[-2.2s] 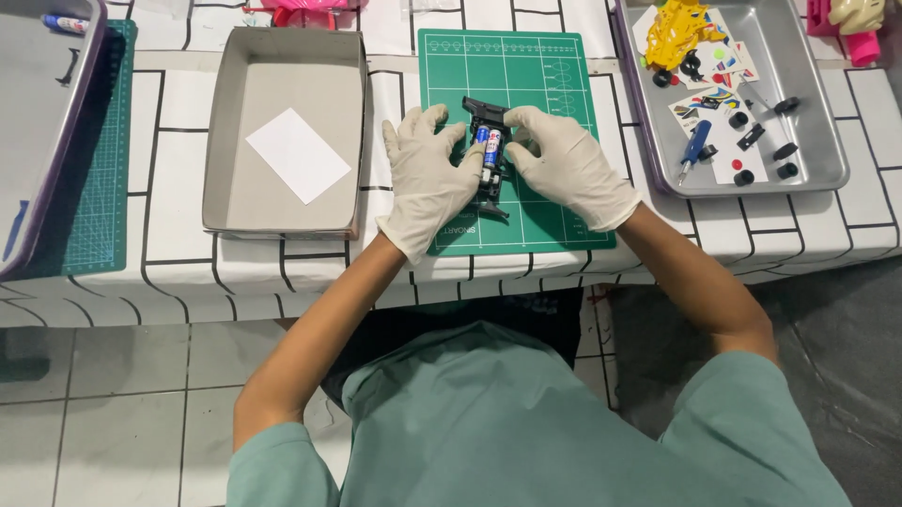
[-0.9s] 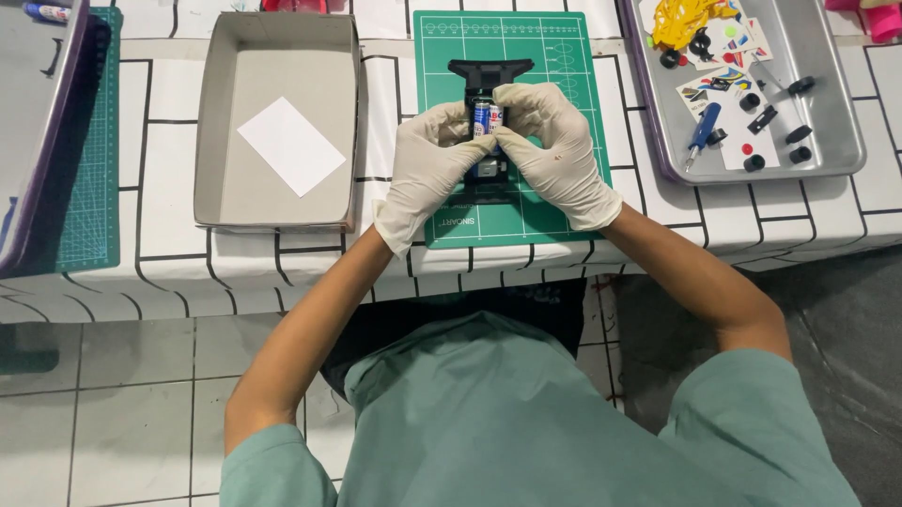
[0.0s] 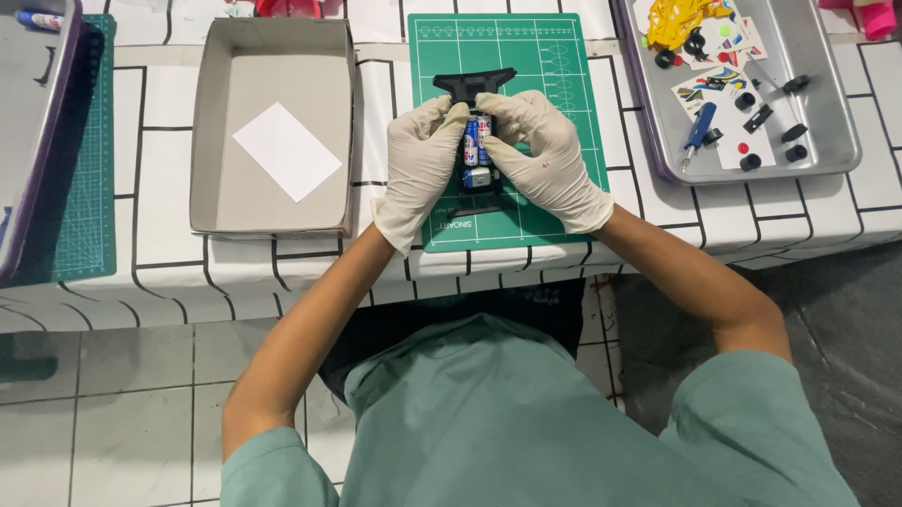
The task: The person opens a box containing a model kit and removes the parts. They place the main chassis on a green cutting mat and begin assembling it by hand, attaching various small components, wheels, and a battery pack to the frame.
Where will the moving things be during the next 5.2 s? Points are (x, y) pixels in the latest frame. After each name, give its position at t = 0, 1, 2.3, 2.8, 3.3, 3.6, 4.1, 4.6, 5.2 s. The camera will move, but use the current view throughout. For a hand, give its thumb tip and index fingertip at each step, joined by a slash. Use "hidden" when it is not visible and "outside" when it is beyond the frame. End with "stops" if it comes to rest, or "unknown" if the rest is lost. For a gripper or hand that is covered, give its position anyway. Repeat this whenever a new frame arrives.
blue and white batteries: (476, 141) (475, 141) (480, 149) (482, 148) (494, 124) (678, 78) (671, 130) stops
left hand: (464, 110)/(455, 93) (463, 110)/(452, 94) (497, 202)/(473, 115) (498, 206)/(479, 117) (493, 195)/(462, 90) (499, 183)/(447, 100) (463, 117)/(444, 111) (474, 103)/(466, 94) (464, 100)/(454, 85)
right hand: (481, 136)/(481, 101) (481, 137)/(480, 107) (495, 165)/(478, 115) (482, 155)/(472, 119) (480, 135)/(490, 98) (670, 77)/(687, 40) (675, 80)/(673, 60) (505, 121)/(493, 88) (508, 124)/(485, 97)

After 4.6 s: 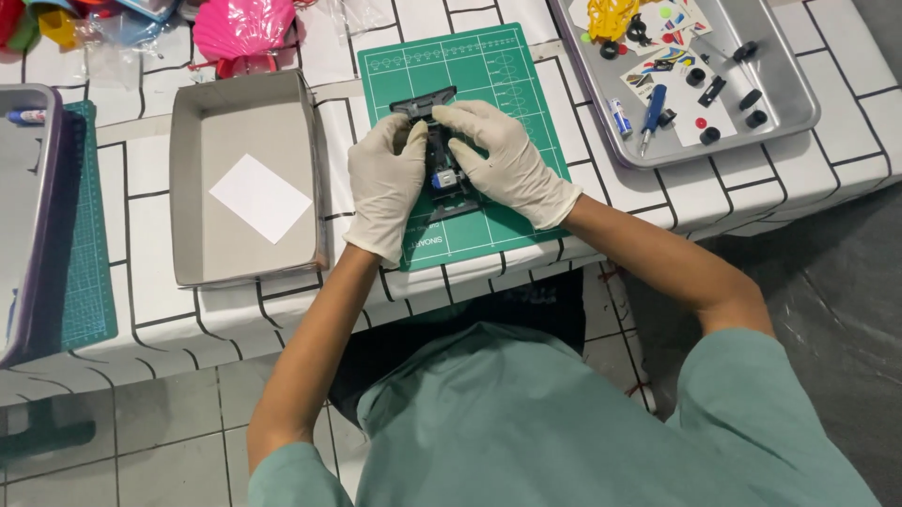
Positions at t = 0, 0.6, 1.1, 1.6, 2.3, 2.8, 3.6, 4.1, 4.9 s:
black model car chassis: (441, 155) (432, 151) (430, 150) (431, 152) (439, 153) (433, 157) (435, 152) (440, 155) (418, 145)
left hand: (424, 126)/(416, 119) (413, 125)/(403, 112) (408, 122)/(400, 116) (411, 123)/(401, 116) (418, 127)/(408, 109) (421, 130)/(407, 110) (415, 127)/(402, 110) (420, 131)/(411, 113) (395, 119)/(384, 106)
right hand: (452, 138)/(433, 111) (455, 141)/(426, 121) (573, 61)/(559, 50) (703, 63)/(697, 52) (460, 118)/(455, 102) (443, 111)/(412, 85) (441, 121)/(459, 65) (430, 129)/(430, 89) (583, 54)/(579, 44)

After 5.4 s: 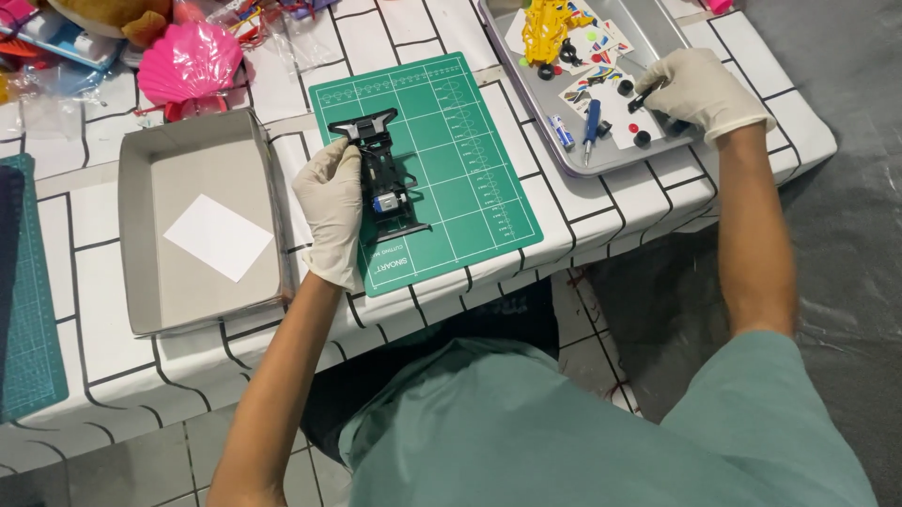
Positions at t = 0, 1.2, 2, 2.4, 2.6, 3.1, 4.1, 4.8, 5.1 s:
black model car chassis: (381, 175) (391, 184) (391, 183) (392, 180) (392, 182) (393, 182) (396, 189) stops
flat black plastic cover piece: (641, 99) (374, 150) (373, 148) (372, 148) (373, 147) hidden hidden hidden hidden
left hand: (353, 149)/(347, 138) (371, 155)/(365, 143) (372, 153)/(363, 143) (384, 160)/(364, 135) (382, 161)/(369, 139) (372, 156)/(370, 144) (369, 156)/(358, 194) (378, 162)/(386, 163) (374, 158)/(379, 157)
right hand: (653, 102)/(633, 100) (395, 150)/(381, 147) (394, 148)/(377, 135) (393, 147)/(381, 138) (395, 149)/(382, 142) (404, 127)/(395, 122) (398, 147)/(412, 166) (392, 152)/(405, 165) (382, 148)/(403, 166)

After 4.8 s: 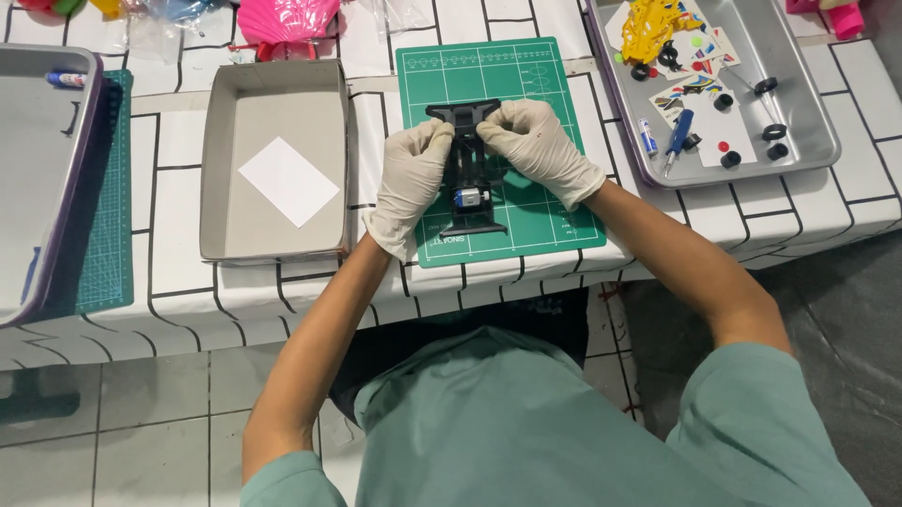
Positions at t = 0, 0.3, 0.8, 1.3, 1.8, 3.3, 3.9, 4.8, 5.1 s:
black model car chassis: (468, 168) (463, 164) (454, 147) (458, 147) (454, 150) (461, 144) (468, 147) stops
black ring tire: (774, 132) (774, 132) (774, 132) (774, 131) (713, 133) stops
small black wheel: (777, 152) (777, 152) (777, 152) (753, 125) (731, 98) hidden (743, 127) stops
left hand: (451, 134)/(458, 136) (447, 129)/(453, 129) (438, 123)/(422, 104) (434, 130)/(425, 103) (435, 129)/(426, 101) (440, 126)/(434, 120) (452, 133)/(445, 113) (464, 151)/(442, 91) (462, 152)/(446, 95)
right hand: (470, 125)/(480, 141) (462, 119)/(480, 141) (550, 89)/(546, 83) (769, 149)/(772, 145) (763, 107)/(734, 98) (663, 87)/(656, 79) (523, 125)/(509, 120) (480, 145)/(478, 139) (469, 141)/(464, 133)

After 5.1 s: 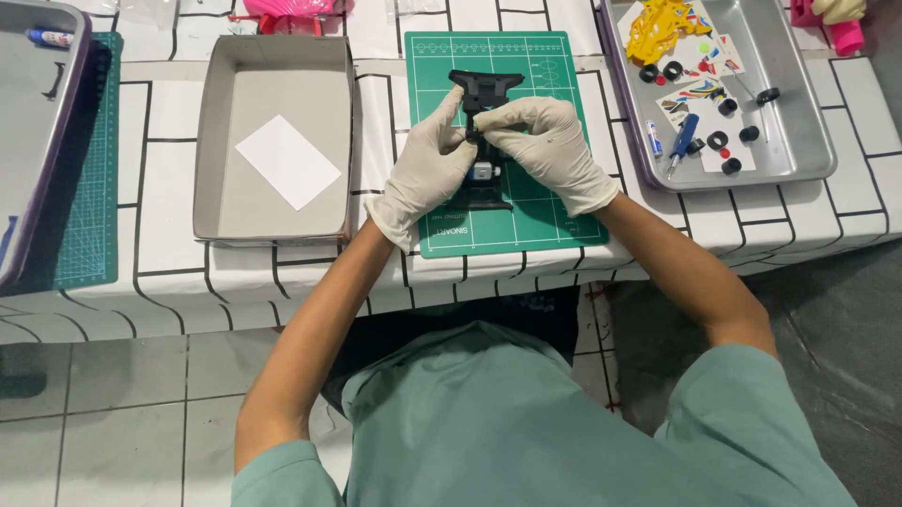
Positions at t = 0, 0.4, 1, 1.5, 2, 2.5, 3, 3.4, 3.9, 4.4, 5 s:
black model car chassis: (483, 139) (482, 137) (475, 121) (476, 123) (468, 124) (487, 143) stops
black wheel with axle: (767, 96) (767, 96) (767, 96) (767, 96) (767, 96) (780, 93) (796, 50) (530, 116) (517, 122) (504, 124) (502, 126)
left hand: (472, 141)/(458, 82) (475, 141)/(456, 84) (476, 126)/(469, 78) (478, 127)/(484, 103) (464, 118)/(443, 86) (492, 129)/(436, 150) (495, 125)/(447, 158) (514, 133)/(520, 100) (502, 131)/(504, 107) stops
right hand: (482, 130)/(478, 122) (475, 131)/(470, 122) (483, 115)/(491, 101) (487, 124)/(490, 110) (626, 72)/(618, 54) (772, 103)/(762, 91) (785, 57)/(776, 39) (511, 119)/(508, 95) (510, 129)/(517, 100) (517, 132)/(516, 101) (503, 136)/(508, 107)

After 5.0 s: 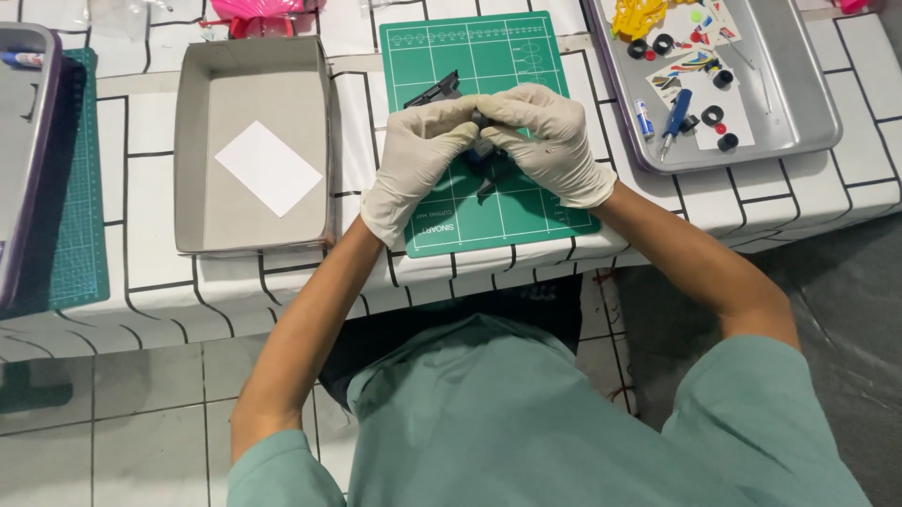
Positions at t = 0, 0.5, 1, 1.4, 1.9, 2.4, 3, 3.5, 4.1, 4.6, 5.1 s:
black wheel with axle: (481, 118) (490, 121) (517, 98) (691, 52) hidden hidden hidden hidden hidden hidden hidden
black ring tire: (662, 44) (662, 44) (662, 44) (662, 44) (662, 44) (665, 43) (663, 47) (612, 57) (488, 117) (483, 111) (726, 82)
left hand: (479, 128)/(483, 101) (479, 121)/(470, 79) (465, 109)/(457, 70) (461, 104)/(456, 68) (461, 102)/(456, 70) (462, 109)/(456, 71) (465, 105)/(457, 71) (482, 123)/(481, 97) (483, 124)/(476, 99) (489, 112)/(478, 89) (467, 98)/(461, 73)
right hand: (481, 130)/(482, 100) (476, 131)/(481, 99) (496, 103)/(502, 77) (695, 67)/(676, 47) (728, 51)/(719, 35) (667, 37)/(664, 22) (670, 34)/(662, 63) (588, 76)/(594, 42) (483, 130)/(477, 96) (468, 122)/(473, 86) (740, 84)/(710, 74)

